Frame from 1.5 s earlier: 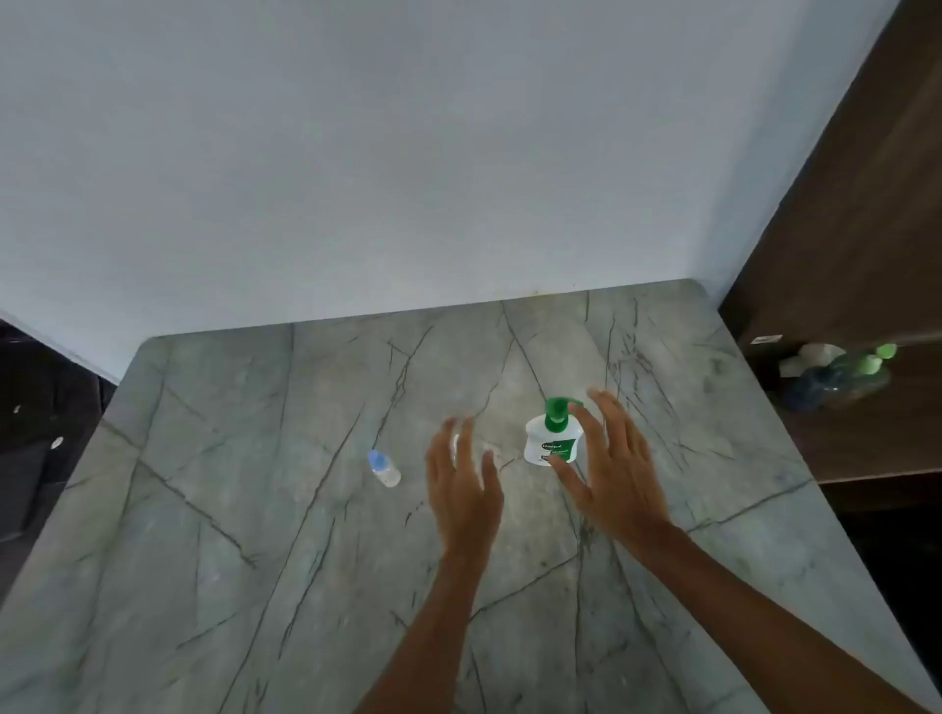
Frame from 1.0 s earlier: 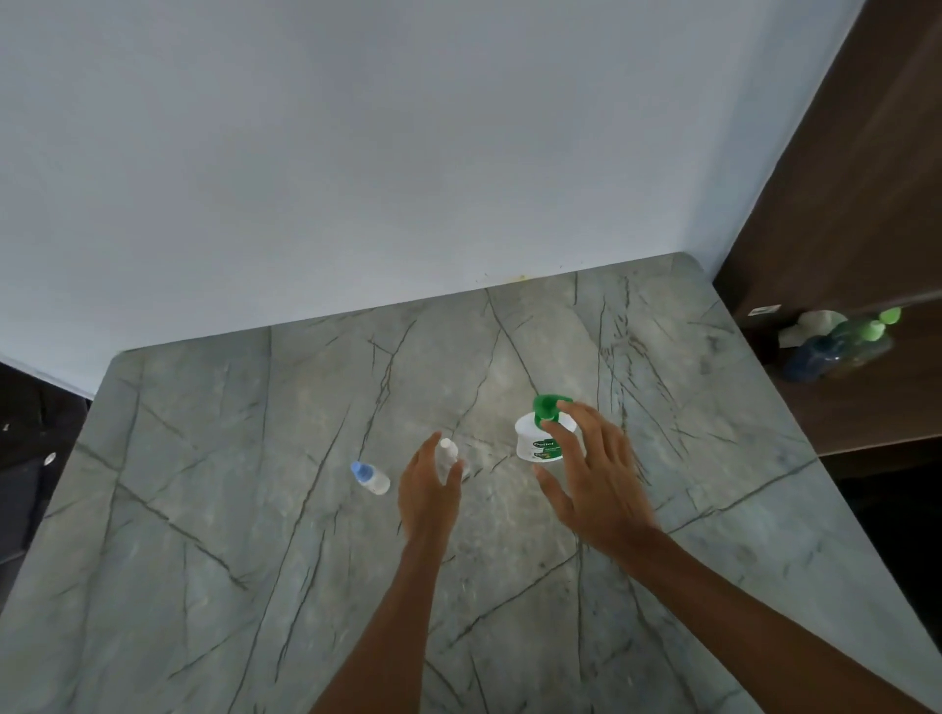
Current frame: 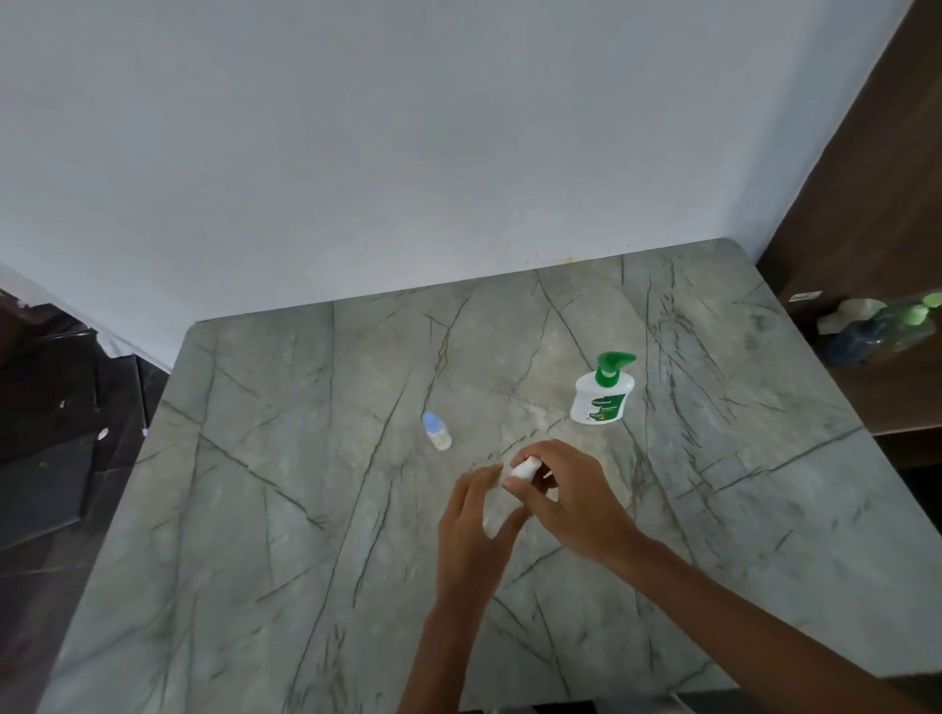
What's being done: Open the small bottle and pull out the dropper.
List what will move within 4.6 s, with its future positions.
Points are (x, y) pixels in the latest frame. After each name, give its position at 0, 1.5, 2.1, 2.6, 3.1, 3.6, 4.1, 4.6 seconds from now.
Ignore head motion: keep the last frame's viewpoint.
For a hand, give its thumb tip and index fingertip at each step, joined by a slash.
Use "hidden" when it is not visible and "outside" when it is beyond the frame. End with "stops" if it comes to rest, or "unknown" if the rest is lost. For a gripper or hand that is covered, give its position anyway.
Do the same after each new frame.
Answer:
small clear plastic bottle: (502, 505) (477, 522) (481, 523) (485, 524) (485, 526) (454, 525) (457, 546) (454, 548)
white spray cap with dip tube: (525, 470) (503, 486) (506, 484) (512, 485) (515, 489) (586, 434) (499, 426) (486, 430)
left hand: (531, 507)/(504, 469) (499, 526)/(483, 485) (505, 527)/(485, 483) (506, 528)/(489, 488) (508, 533)/(492, 490) (479, 531)/(458, 501) (481, 547)/(461, 519) (479, 550)/(459, 524)
right hand: (507, 475)/(513, 468) (493, 510)/(482, 483) (482, 504)/(493, 462) (483, 496)/(506, 479) (494, 507)/(503, 488) (564, 439)/(570, 430) (507, 436)/(495, 425) (492, 441)/(476, 430)

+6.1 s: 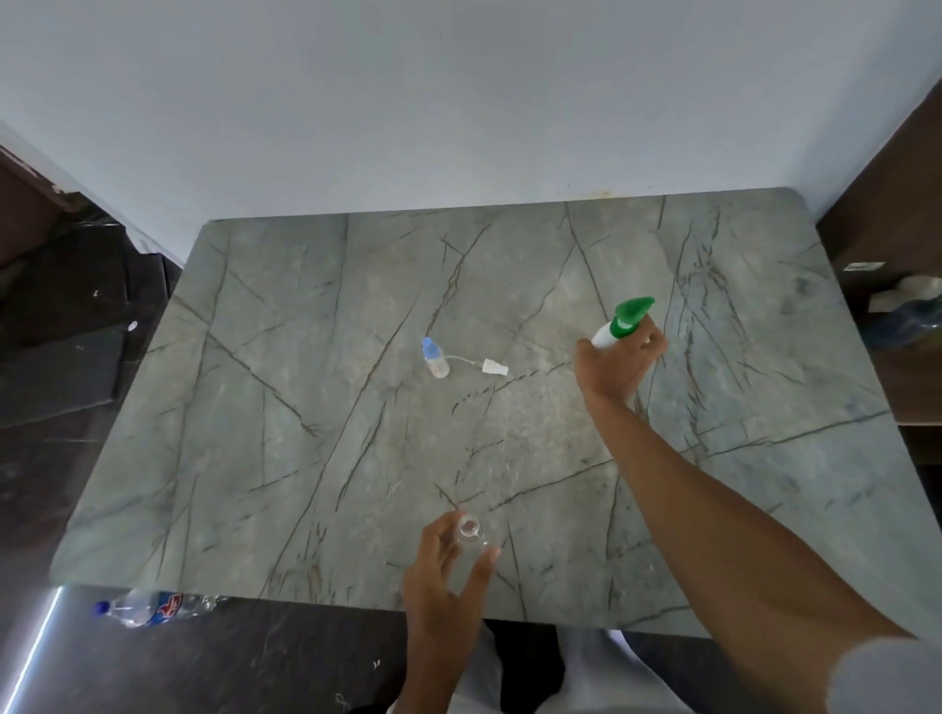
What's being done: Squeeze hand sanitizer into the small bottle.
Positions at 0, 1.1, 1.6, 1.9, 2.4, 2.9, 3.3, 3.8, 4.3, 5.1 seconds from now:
small clear plastic bottle: (467, 548) (475, 491) (470, 506) (465, 452) (473, 453) (471, 455) (468, 459) (467, 448) (471, 451) (474, 455)
white sanitizer bottle with green pump: (614, 336) (566, 518) (561, 533) (556, 523) (545, 512) (536, 521) (528, 530) (536, 517) (540, 516) (531, 532)
left hand: (498, 552)/(476, 520) (495, 493)/(477, 464) (490, 515)/(477, 483) (479, 458)/(476, 431) (483, 462)/(485, 433) (484, 467)/(485, 426) (482, 470)/(480, 430) (486, 457)/(480, 425) (489, 460)/(481, 430) (493, 465)/(484, 432)
right hand: (588, 348)/(635, 319) (558, 498)/(599, 471) (544, 501)/(588, 472) (521, 487)/(541, 448) (513, 477)/(516, 442) (499, 486)/(504, 451) (494, 496)/(494, 457) (500, 486)/(495, 456) (504, 486)/(495, 460) (495, 507)/(487, 456)

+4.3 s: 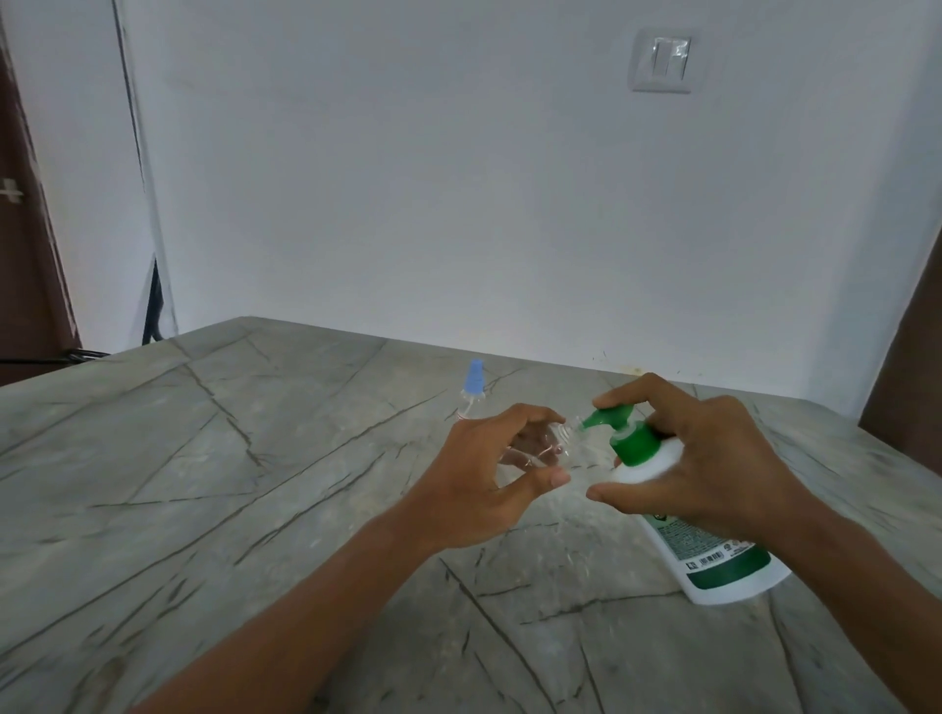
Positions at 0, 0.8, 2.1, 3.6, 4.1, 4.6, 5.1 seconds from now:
left hand: (568, 462)/(561, 413) (580, 457)/(567, 409) (588, 460)/(569, 403) (595, 457)/(573, 403) (593, 461)/(575, 407) (597, 459)/(576, 404) (596, 450)/(573, 399)
right hand: (597, 505)/(600, 412) (595, 502)/(595, 380) (598, 503)/(608, 388) (599, 505)/(610, 376) (602, 496)/(618, 397) (601, 498)/(622, 405) (598, 500)/(614, 384)

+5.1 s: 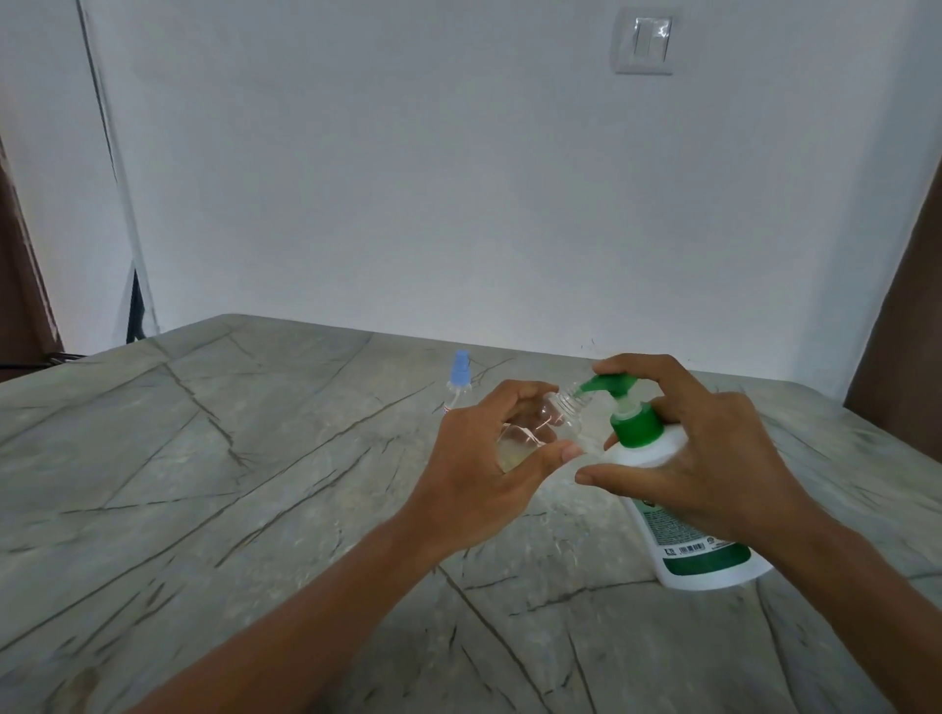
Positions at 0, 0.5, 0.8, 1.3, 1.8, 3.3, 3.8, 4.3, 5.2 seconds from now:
left hand: (580, 437)/(557, 387) (582, 438)/(556, 385) (584, 449)/(560, 393) (580, 452)/(555, 395) (582, 448)/(554, 392) (581, 445)/(556, 389) (581, 447)/(556, 388) (586, 456)/(562, 398) (587, 454)/(562, 398)
right hand: (582, 487)/(596, 369) (583, 489)/(594, 368) (590, 491)/(603, 388) (586, 494)/(595, 390) (587, 497)/(595, 378) (594, 507)/(601, 378) (588, 502)/(593, 356) (595, 500)/(606, 394) (595, 497)/(610, 390)

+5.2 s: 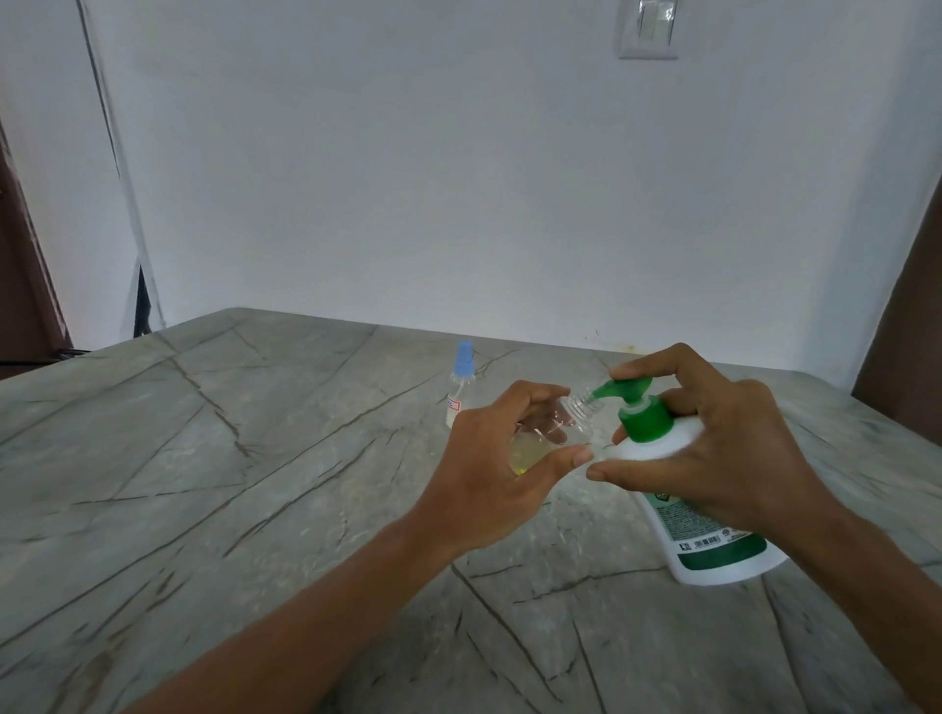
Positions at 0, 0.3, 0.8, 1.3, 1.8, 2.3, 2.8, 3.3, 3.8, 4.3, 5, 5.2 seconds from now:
right hand: (598, 485)/(613, 379) (593, 485)/(601, 359) (598, 482)/(609, 379) (591, 475)/(596, 369) (589, 483)/(602, 356) (590, 478)/(610, 373) (590, 475)/(594, 365) (586, 476)/(598, 372) (585, 472)/(613, 373) (590, 484)/(620, 356) (589, 476)/(610, 363) (589, 472)/(611, 365)

